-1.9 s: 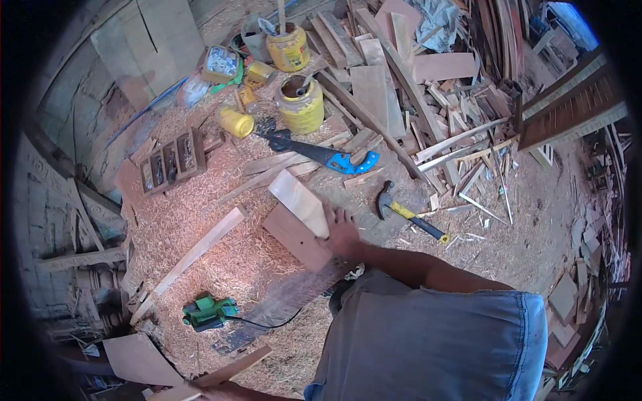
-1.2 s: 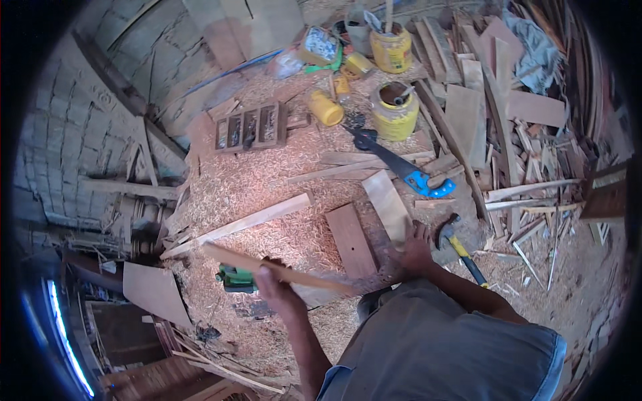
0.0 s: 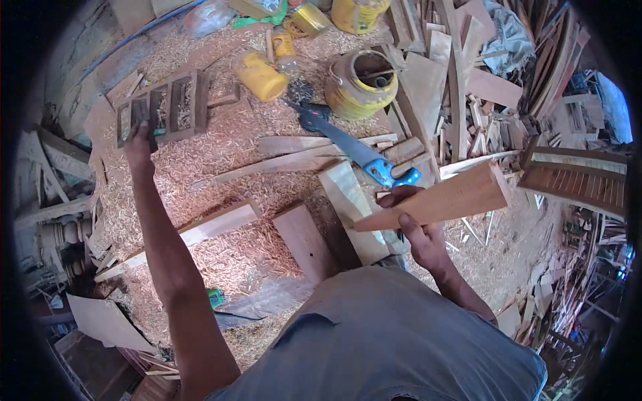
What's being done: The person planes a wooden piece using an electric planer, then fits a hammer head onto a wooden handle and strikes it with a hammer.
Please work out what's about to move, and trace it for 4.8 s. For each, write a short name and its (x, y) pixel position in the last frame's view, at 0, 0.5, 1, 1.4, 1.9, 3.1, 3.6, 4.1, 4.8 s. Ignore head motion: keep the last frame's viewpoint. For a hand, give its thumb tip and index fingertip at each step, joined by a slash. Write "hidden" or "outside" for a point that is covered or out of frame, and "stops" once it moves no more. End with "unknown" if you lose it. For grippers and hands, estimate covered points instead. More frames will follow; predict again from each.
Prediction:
tapered wooden handle: (441, 200) (439, 235) (441, 286) (416, 217) (279, 270) (333, 281) (322, 274) (324, 269) (296, 257)
rusty metal hammer head: hidden (338, 230) (342, 229) (352, 262) (370, 332) (370, 332) (370, 332) (370, 332) (331, 253)
left hand: (145, 121)/(149, 120) (327, 242)/(330, 225) (332, 240)/(329, 219) (379, 326)/(365, 272) (244, 294)/(216, 256) (302, 248)/(309, 233) (290, 232)/(299, 221) (291, 250)/(295, 233) (335, 267)/(322, 240)
right hand: (404, 217)/(396, 197) (403, 249)/(400, 220) (400, 296)/(397, 265) (359, 258)/(367, 233) (367, 278)/(369, 255) (366, 352)/(348, 320) (353, 355)/(341, 314) (387, 310)/(383, 286) (335, 222)/(331, 211)

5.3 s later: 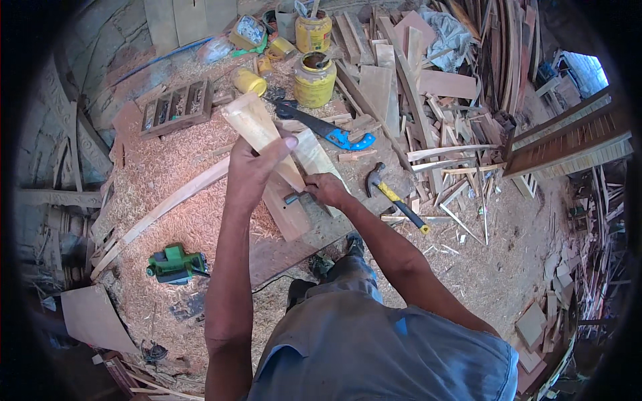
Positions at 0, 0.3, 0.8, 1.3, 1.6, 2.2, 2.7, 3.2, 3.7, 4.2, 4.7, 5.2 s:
tapered wooden handle: (263, 138) (261, 140) (249, 140) (232, 279) (238, 283) (229, 292) (229, 288) (225, 288) (218, 291) (259, 285) (221, 286) (216, 289)
green electric planer: (177, 266) (177, 266) (177, 266) (177, 266) (177, 266) (189, 273) (294, 263) (285, 268) (245, 282) (202, 303) (261, 276) (268, 273)
pale wooden block: (318, 165) (318, 165) (318, 170) (311, 178) stops
left hand: (290, 139)/(282, 129) (287, 127)/(276, 123) (269, 132)/(255, 132) (195, 268)/(186, 288) (215, 287)/(203, 303) (208, 290)/(195, 304) (202, 291)/(191, 307) (190, 292)/(178, 309) (193, 291)/(181, 307) (176, 327)/(180, 308) (187, 295)/(179, 302) (187, 296)/(179, 301)
right hand: (305, 187)/(302, 182) (314, 185)/(308, 175) (337, 202)/(335, 193) (295, 268)/(292, 255) (231, 270)/(219, 257) (175, 268)/(188, 264) (310, 272)/(309, 261) (301, 279)/(302, 267) (255, 294)/(258, 279) (194, 308)/(196, 295) (272, 290)/(272, 273) (281, 281)/(283, 271)

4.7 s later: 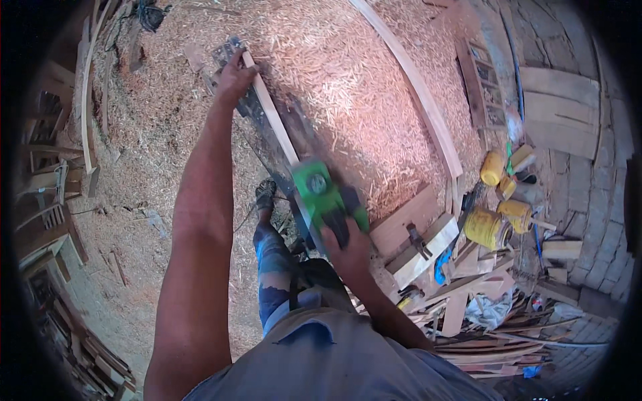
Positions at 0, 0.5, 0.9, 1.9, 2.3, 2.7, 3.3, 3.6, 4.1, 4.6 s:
tapered wooden handle: (274, 118) (266, 110) (267, 88) (281, 118) (278, 119) (273, 107) (289, 150) (268, 113) (283, 138) (262, 128)
green electric planer: (327, 204) (323, 206) (290, 129) (336, 218) (335, 214) (302, 152) (243, 57) (301, 128) (368, 255) (346, 222)
left hand: (259, 66)/(242, 49) (256, 65)/(243, 50) (262, 68)/(250, 55) (261, 68)/(238, 54) (261, 68)/(242, 52) (260, 74)/(244, 61) (211, 72)/(233, 62) (251, 76)/(232, 69) (281, 82)/(262, 60) (258, 59)/(245, 43)
right hand: (321, 229)/(336, 220) (324, 230)/(335, 230) (294, 141)/(311, 144) (336, 241)/(347, 236) (331, 243)/(346, 237) (309, 175)/(325, 178) (255, 42)/(273, 51) (316, 121)/(320, 125) (355, 276)/(363, 271) (319, 256)/(333, 253)

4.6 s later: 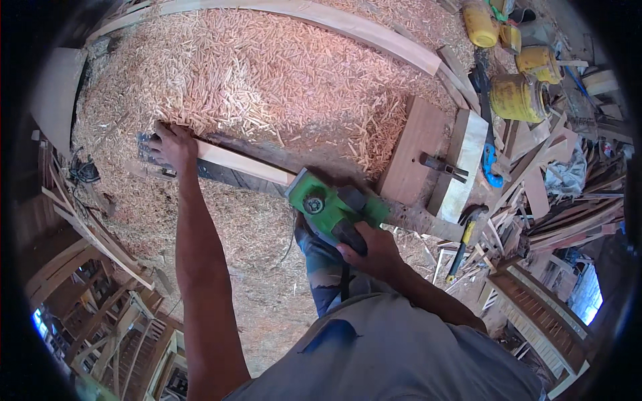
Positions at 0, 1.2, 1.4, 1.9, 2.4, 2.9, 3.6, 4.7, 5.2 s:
tapered wooden handle: (231, 159) (177, 146) (286, 187) (196, 168) (156, 136) (561, 151) (554, 137) (552, 171) (557, 176)
green electric planer: (334, 213) (236, 140) (215, 130) (252, 88) (292, 107) stops
yellow and black claw hammer: (466, 236) (466, 236) (466, 236) (466, 236) (466, 236) (465, 231) (463, 226) (593, 279) (607, 269)
left hand: (173, 122)/(155, 121) (147, 134)/(157, 128) (135, 143)/(155, 133) (171, 149)/(167, 148) unknown
right hand: (340, 248)/(355, 233) (203, 193)/(230, 180) (174, 169)/(203, 156) (207, 115)/(236, 102) (371, 197)/(374, 183) (448, 242)/(457, 239) (448, 243)/(452, 240) (571, 286)/(588, 267) (582, 279)/(613, 256)

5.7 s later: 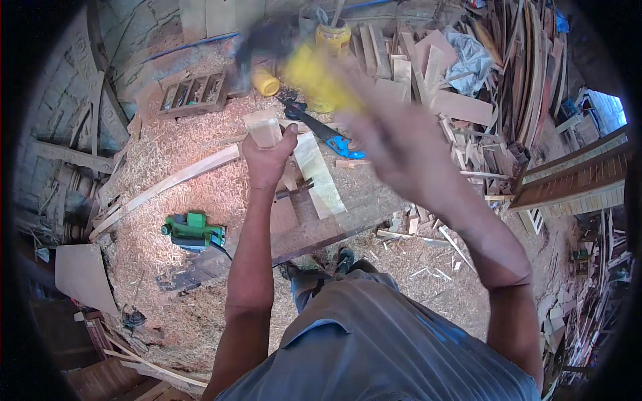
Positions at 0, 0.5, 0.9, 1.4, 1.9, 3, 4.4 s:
tapered wooden handle: (268, 138) (271, 139) (275, 136) (253, 156) (234, 159) (250, 136) (260, 137)
yellow and black claw hammer: (321, 80) (320, 110) (413, 45) (353, 183) (330, 184) (256, 124) (426, 66)
rusty metal hammer head: (294, 189) (294, 189) (294, 189) (295, 187) (291, 184) (276, 194) (276, 194)
left hand: (295, 130)/(288, 132) (297, 130)/(289, 126) (298, 132)/(290, 130) (260, 132)/(252, 135) (241, 138)/(232, 143) (273, 132)/(265, 127) (279, 135)/(270, 127)
right hand: (351, 118)/(344, 50) (357, 125)/(344, 75) (385, 93)/(402, 19) (342, 186)/(345, 177) (322, 190)/(326, 183) (248, 144)/(225, 97) unknown

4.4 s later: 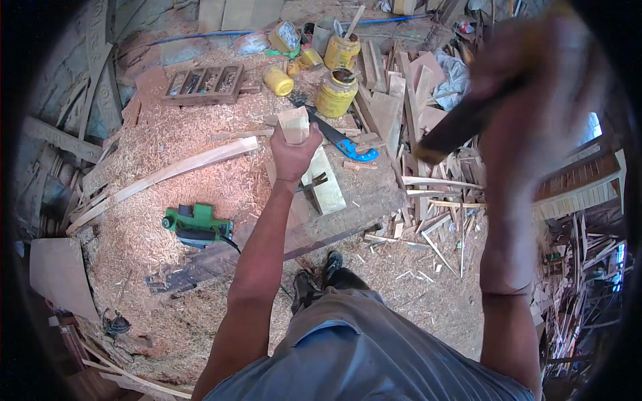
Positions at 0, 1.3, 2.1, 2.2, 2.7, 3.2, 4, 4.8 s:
tapered wooden handle: (294, 128) (299, 136) (280, 142) (280, 142) (293, 133) (293, 137) (297, 141) (246, 152)
yellow and black claw hammer: (497, 95) (407, 74) (355, 216) (355, 215) (526, 71) (509, 96) (349, 137) (375, 181)
left hand: (315, 129)/(305, 121) (322, 137)/(314, 132) (304, 135)/(295, 133) (302, 134)/(293, 133) (312, 130)/(304, 131) (314, 136)/(303, 128) (320, 140)/(310, 131) (245, 127)/(242, 131)
right hand: (475, 39)/(493, 4) (415, 140)/(397, 96) (351, 208)/(358, 198) (351, 209)/(358, 197) (527, 14)/(509, 1) (517, 33)/(500, 31) (389, 153)/(376, 104) (371, 188)/(375, 182)

